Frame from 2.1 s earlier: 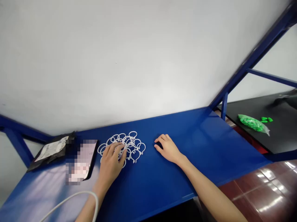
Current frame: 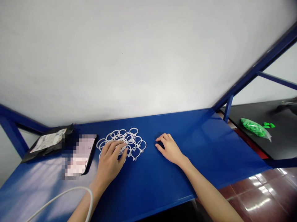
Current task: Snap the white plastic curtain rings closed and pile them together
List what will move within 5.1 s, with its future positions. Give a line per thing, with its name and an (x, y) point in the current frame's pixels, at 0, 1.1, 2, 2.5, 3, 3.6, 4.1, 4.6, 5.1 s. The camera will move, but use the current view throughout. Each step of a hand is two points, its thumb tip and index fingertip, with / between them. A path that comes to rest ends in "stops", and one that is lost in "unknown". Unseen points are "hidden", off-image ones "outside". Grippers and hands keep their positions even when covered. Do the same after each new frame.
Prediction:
white plastic curtain ring: (135, 152) (135, 152) (148, 154) (150, 147) (167, 134) stops
white plastic curtain ring: (142, 145) (142, 145) (142, 145) (142, 145) (144, 145) (147, 153) (149, 153) (149, 155) (166, 135)
left hand: (126, 148)/(128, 145) (123, 148)/(123, 147) (146, 152)/(147, 154) (145, 154)/(148, 150) (142, 151)/(144, 150) (145, 154)/(147, 151) (146, 153)/(147, 153) (146, 155)/(149, 156) (138, 149)/(139, 145)
right hand: (157, 144)/(156, 142) (157, 144)/(156, 141) (151, 153)/(149, 155) (152, 150)/(151, 151) (159, 142)/(157, 136) (150, 155)/(148, 154) (150, 154)/(147, 154) (150, 155)/(147, 157) (166, 134)/(166, 133)

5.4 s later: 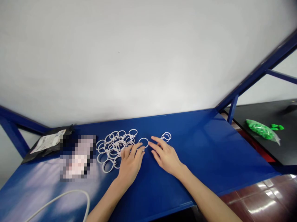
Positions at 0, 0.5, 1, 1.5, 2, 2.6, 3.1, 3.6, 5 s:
white plastic curtain ring: (143, 143) (148, 155) (146, 158) (147, 154) (169, 132) (170, 134) (172, 135) (172, 135) hidden
white plastic curtain ring: (133, 133) (133, 133) (133, 133) (133, 133) (133, 133) (150, 138) (151, 152) (152, 153) (170, 135)
left hand: (142, 151)/(144, 148) (144, 156)/(147, 154) (144, 156)/(146, 161) (143, 155)/(148, 153) (135, 141)/(136, 135) (148, 144)/(150, 142) (149, 151)/(149, 149) (151, 152)/(151, 150) (131, 142)/(132, 141)
right hand: (154, 150)/(148, 143) (150, 156)/(147, 155) (149, 159)/(147, 161) (149, 156)/(148, 156) (169, 136)/(167, 135) (164, 142)/(160, 136) (152, 150)/(152, 151) (153, 151)/(152, 152) (170, 137)/(168, 133)

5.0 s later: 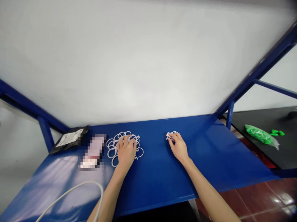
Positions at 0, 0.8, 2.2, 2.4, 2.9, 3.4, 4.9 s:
white plastic curtain ring: hidden (156, 150) (154, 152) (156, 147) (165, 139) stops
white plastic curtain ring: hidden (139, 152) (139, 152) (139, 151) (140, 149) (140, 147) (152, 149)
left hand: (135, 141)/(136, 141) (153, 152)/(155, 151) (154, 155)/(156, 156) (148, 149)/(149, 144) (138, 146)/(140, 143) (141, 148)/(144, 148) (150, 152)/(153, 147)
right hand: (169, 138)/(168, 135) (156, 152)/(155, 151) (156, 154)/(153, 156) (157, 150)/(155, 150) (166, 142)/(164, 139) (163, 144)/(161, 142) (156, 154)/(154, 155)

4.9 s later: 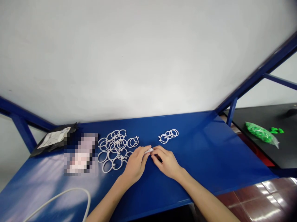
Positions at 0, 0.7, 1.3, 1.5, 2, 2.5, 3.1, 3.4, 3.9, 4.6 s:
white plastic curtain ring: (149, 150) (151, 153) (151, 154) (151, 154) (151, 153) (151, 154) (163, 140) hidden hidden hidden
white plastic curtain ring: (131, 143) (131, 143) (131, 143) (131, 143) (131, 143) (131, 143) (133, 143) (146, 146) (150, 152) (151, 155)
left hand: (147, 153)/(151, 148) (150, 155)/(154, 151) (151, 155)/(154, 151) (150, 154)/(155, 150) (148, 153)/(151, 153) (148, 154)/(151, 155) (137, 146)/(136, 146) (146, 152)/(148, 152) (148, 153)/(150, 152) (149, 157)/(155, 155)
right hand: (153, 155)/(151, 156) (154, 154)/(153, 153) (153, 155)/(153, 155) (153, 154)/(152, 154) (153, 154)/(150, 153) (152, 155)/(150, 155) (160, 144)/(159, 142) (156, 151)/(153, 145) (153, 154)/(151, 152) (153, 156)/(152, 160)

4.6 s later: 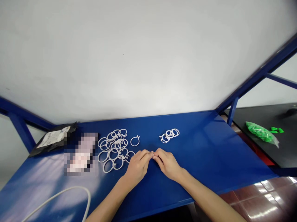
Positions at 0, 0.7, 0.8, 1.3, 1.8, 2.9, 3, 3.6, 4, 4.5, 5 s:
white plastic curtain ring: (153, 154) (171, 136) (170, 137) hidden hidden hidden hidden hidden hidden hidden hidden
white plastic curtain ring: (135, 141) (137, 141) (139, 140) (153, 152) (154, 155) (160, 140) stops
white plastic curtain ring: hidden hidden hidden hidden hidden (129, 140) (143, 144) (151, 150) (152, 154) (152, 155) (153, 156)
left hand: (150, 156)/(156, 154) (138, 145)/(138, 145) (140, 145)/(141, 146) (151, 152)/(152, 154) (152, 155)/(155, 156) (131, 143)/(132, 144) (142, 148)/(144, 150) (146, 151)/(147, 147) (151, 155)/(153, 153) (150, 153)/(151, 154) (150, 156)/(154, 157)
right hand: (155, 156)/(153, 159) (168, 138)/(167, 136) (167, 140)/(165, 137) (154, 154)/(151, 153) (154, 157)/(153, 157) (162, 144)/(160, 138) (157, 151)/(153, 144) (157, 151)/(155, 151) (153, 156)/(151, 158) (154, 155)/(151, 157) (155, 156)/(153, 161)

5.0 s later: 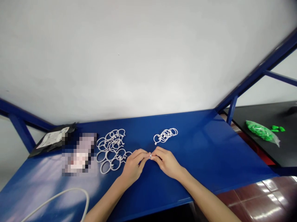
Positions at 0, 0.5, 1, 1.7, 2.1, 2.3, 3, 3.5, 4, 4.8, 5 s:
white plastic curtain ring: (150, 156) (151, 158) (158, 139) (157, 139) (157, 139) (157, 139) (157, 139) (157, 139) hidden hidden hidden
white plastic curtain ring: hidden hidden hidden (128, 139) (149, 154) (150, 154) (150, 156) (150, 151) (160, 139) hidden hidden
left hand: (148, 156)/(151, 157) (149, 159)/(152, 160) (127, 142)/(124, 138) (130, 144)/(132, 140) (147, 153)/(147, 150) (147, 152)/(149, 153) (149, 155)/(151, 156) (145, 152)/(148, 147) (140, 151)/(143, 149) (144, 150)/(145, 151) (146, 151)/(146, 152)
right hand: (152, 156)/(151, 160) (153, 156)/(151, 162) (159, 143)/(157, 141) (155, 149)/(153, 146) (151, 153)/(149, 156) (152, 153)/(150, 157) (153, 155)/(150, 161) (152, 152)/(149, 153) (159, 144)/(157, 139) (154, 153)/(147, 153) (154, 154)/(146, 152)

